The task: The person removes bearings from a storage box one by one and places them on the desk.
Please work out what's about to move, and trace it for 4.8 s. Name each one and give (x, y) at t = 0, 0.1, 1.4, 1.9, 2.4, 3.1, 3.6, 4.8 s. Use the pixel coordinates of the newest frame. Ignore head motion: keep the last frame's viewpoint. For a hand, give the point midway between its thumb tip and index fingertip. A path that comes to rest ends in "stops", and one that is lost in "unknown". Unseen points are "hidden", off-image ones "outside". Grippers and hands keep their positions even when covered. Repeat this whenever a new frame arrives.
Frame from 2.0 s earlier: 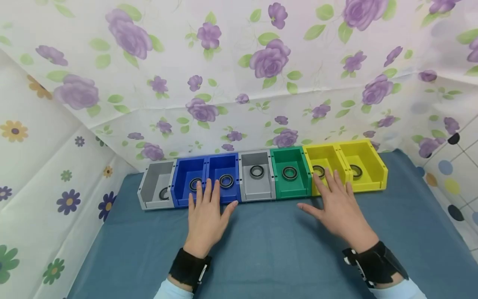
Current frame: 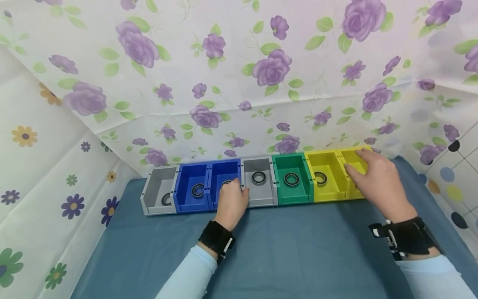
black and silver ring bearing: (357, 178) (357, 178) (356, 175) (357, 176) (358, 177) (363, 170) (361, 172) (355, 202)
right hand: (345, 159) (349, 158) (347, 177) (348, 180) (348, 183) (352, 168) (349, 172) (342, 200)

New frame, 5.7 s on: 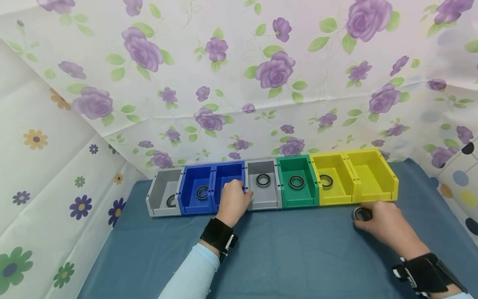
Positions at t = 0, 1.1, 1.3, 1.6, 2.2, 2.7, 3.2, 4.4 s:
right hand: (349, 216) (343, 198) (335, 183) (326, 171) (321, 176) (315, 179) (318, 178) (319, 186)

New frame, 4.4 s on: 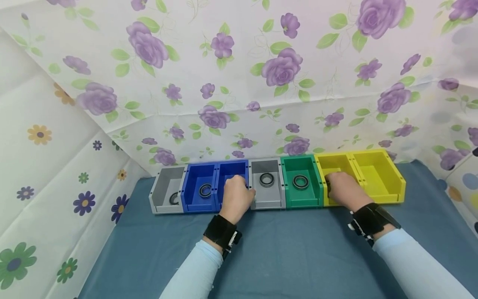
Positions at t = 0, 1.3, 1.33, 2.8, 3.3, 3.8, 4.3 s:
black and silver ring bearing: (329, 185) (336, 180) (336, 181) (348, 203) (345, 213) (342, 217) (341, 219)
right hand: (324, 186) (324, 180) (325, 180) (334, 200) (330, 211) (328, 216) (328, 218)

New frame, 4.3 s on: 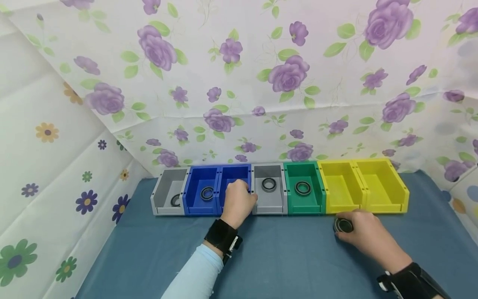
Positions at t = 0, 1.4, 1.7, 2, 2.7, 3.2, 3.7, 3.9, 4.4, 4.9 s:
right hand: (330, 225) (329, 222) (324, 206) (307, 190) (288, 186) (288, 186) (289, 188) (289, 189) (292, 194) (289, 193)

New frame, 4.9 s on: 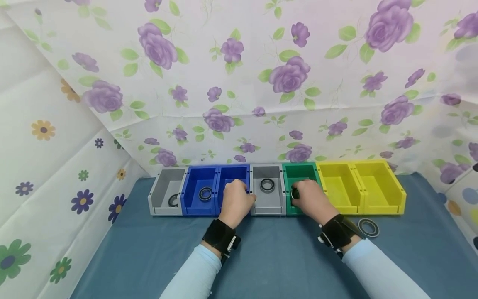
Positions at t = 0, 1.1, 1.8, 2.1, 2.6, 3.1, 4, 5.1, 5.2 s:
black and silver ring bearing: (296, 193) (321, 179) (327, 192) (326, 200) (322, 213) (319, 222) (318, 229) (318, 226) (318, 230)
right hand: (288, 194) (308, 177) (312, 190) (312, 198) (310, 211) (308, 220) (308, 227) (306, 219) (306, 212)

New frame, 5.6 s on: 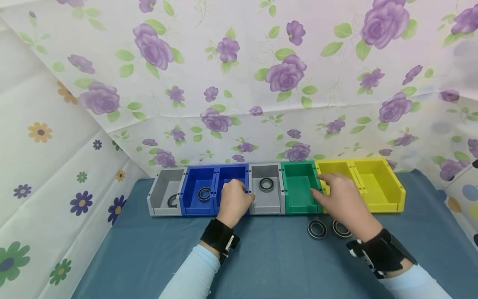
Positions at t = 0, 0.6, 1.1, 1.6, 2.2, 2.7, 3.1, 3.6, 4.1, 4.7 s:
left hand: (245, 194) (245, 195) (245, 194) (249, 192) (271, 179) (271, 182) (272, 183) (273, 186) (269, 191) (269, 192)

